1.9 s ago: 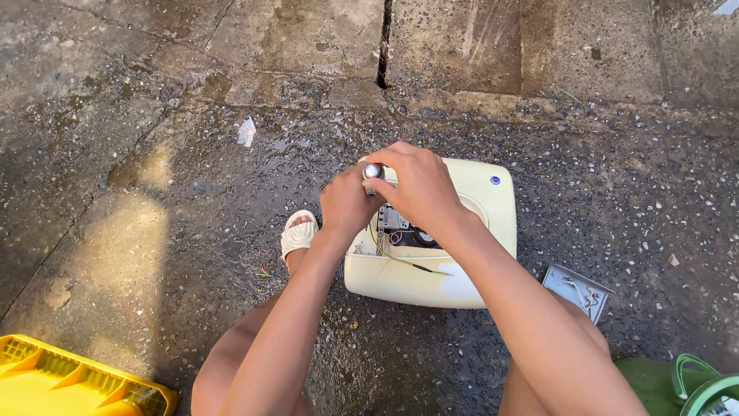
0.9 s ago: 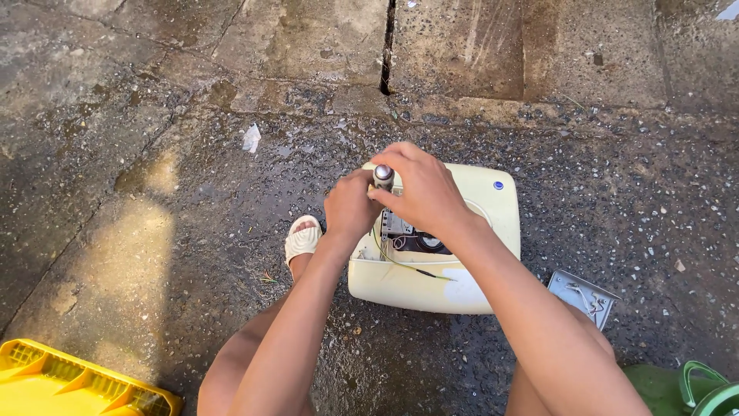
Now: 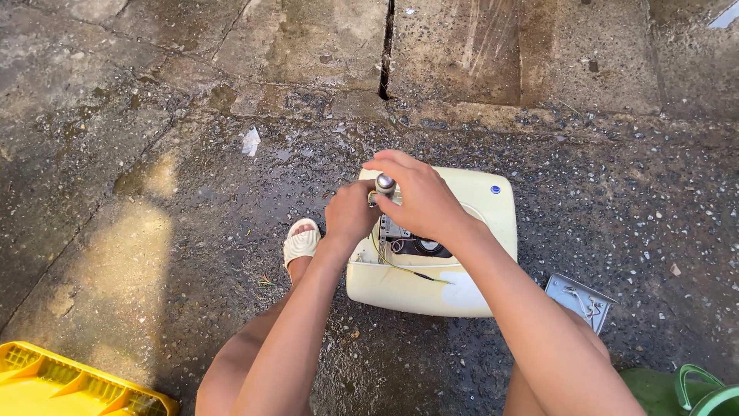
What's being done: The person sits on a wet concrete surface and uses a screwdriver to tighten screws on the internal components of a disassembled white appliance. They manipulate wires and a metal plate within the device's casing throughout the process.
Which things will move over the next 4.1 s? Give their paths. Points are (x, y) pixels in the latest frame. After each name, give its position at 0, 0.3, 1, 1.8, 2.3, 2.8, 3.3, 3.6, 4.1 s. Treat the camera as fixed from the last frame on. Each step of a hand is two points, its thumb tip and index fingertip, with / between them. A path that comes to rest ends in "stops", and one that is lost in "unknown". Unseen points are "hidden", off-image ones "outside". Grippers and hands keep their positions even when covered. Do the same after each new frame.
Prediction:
gray and blue screwdriver: (383, 190) (384, 191) (372, 179) (368, 177) (372, 201) (382, 206) (383, 213) (379, 214) (366, 221)
left hand: (377, 207)/(375, 198) (382, 202)/(380, 195) (385, 194)/(376, 195) (387, 194)/(379, 189) (381, 224)/(372, 217) (384, 229)/(380, 220) (379, 234)/(386, 225) (372, 238)/(386, 226) (379, 233)/(382, 216)
right hand: (379, 199)/(366, 172) (383, 195)/(362, 171) (420, 191)/(413, 168) (477, 242)/(472, 237) (388, 205)/(382, 168) (377, 213)/(367, 198) (364, 217)/(390, 204) (364, 216)/(388, 208) (375, 221)/(374, 212)

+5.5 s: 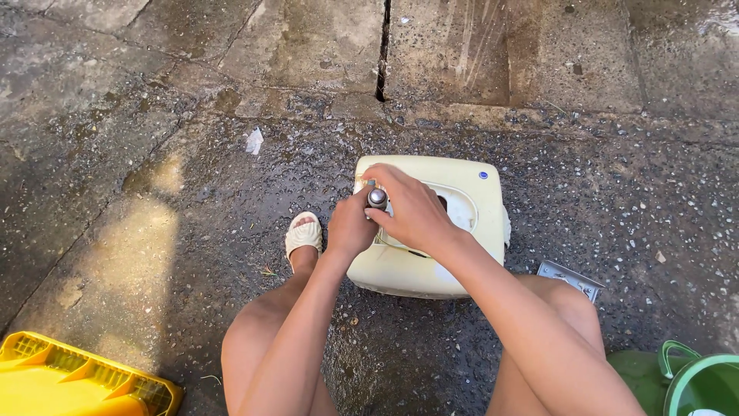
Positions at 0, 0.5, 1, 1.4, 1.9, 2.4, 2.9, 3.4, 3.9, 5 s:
left hand: (378, 212)/(375, 208) (378, 211)/(374, 202) (389, 213)/(374, 207) (390, 215)/(375, 205) (392, 220)/(381, 204) (387, 214)/(381, 203) (383, 213)/(374, 203) (384, 215)/(378, 202) (383, 213)/(372, 192) (385, 214)/(378, 198)

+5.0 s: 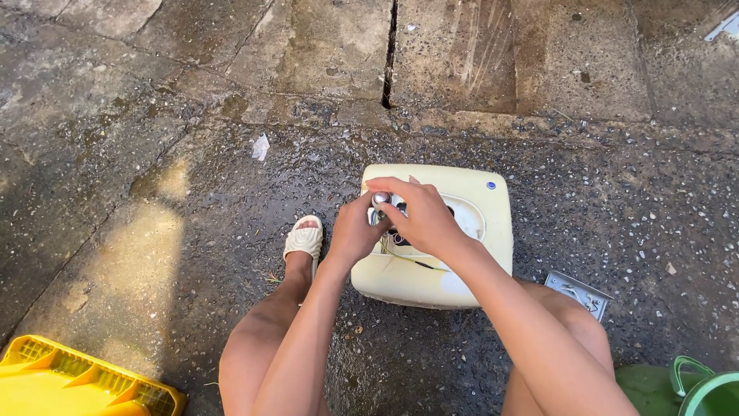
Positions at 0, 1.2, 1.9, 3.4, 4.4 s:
gray and blue screwdriver: (380, 205) (367, 193) (358, 189) (350, 205) (345, 198)
left hand: (390, 221)/(383, 205) (379, 208)/(369, 201) (373, 201)/(361, 197) (349, 194)/(360, 204) (348, 195)/(356, 203)
right hand: (384, 207)/(369, 191) (396, 237)/(393, 228) (396, 222)/(394, 221) (556, 225)/(560, 212) (411, 231)/(411, 213)

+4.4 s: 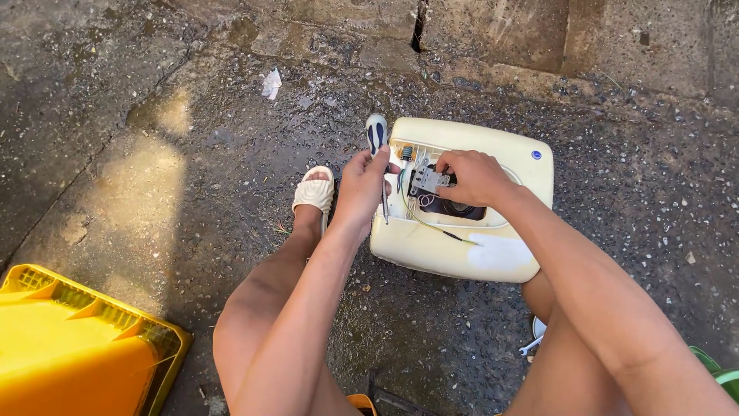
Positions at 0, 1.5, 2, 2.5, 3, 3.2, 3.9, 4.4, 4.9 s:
gray and blue screwdriver: (379, 150) (370, 172) (366, 174) (367, 172) (399, 184) (398, 180) stops
bundle of white wires: (604, 286) (604, 286) (592, 269) outside (571, 175) (465, 169) (426, 178) (432, 171) (446, 170)
small metal plate component: (430, 180) (402, 185) (396, 185) (404, 183) (432, 193) (431, 190) (430, 194) (427, 193) (432, 189)
left hand: (384, 148)/(390, 158) (387, 177)/(380, 174) (383, 183)/(375, 175) (385, 184)/(373, 176) (416, 190)/(401, 193) (416, 192)/(404, 192) (420, 193)/(407, 193) (427, 198)/(408, 192) (428, 194)/(410, 188)
right hand: (440, 193)/(441, 173) (552, 318)/(555, 310) (552, 284)/(551, 277) (666, 284)/(678, 270) (510, 175)/(492, 168) (448, 182)/(440, 179) (431, 185)/(428, 182) (424, 189)/(424, 172) (427, 181)/(427, 166)

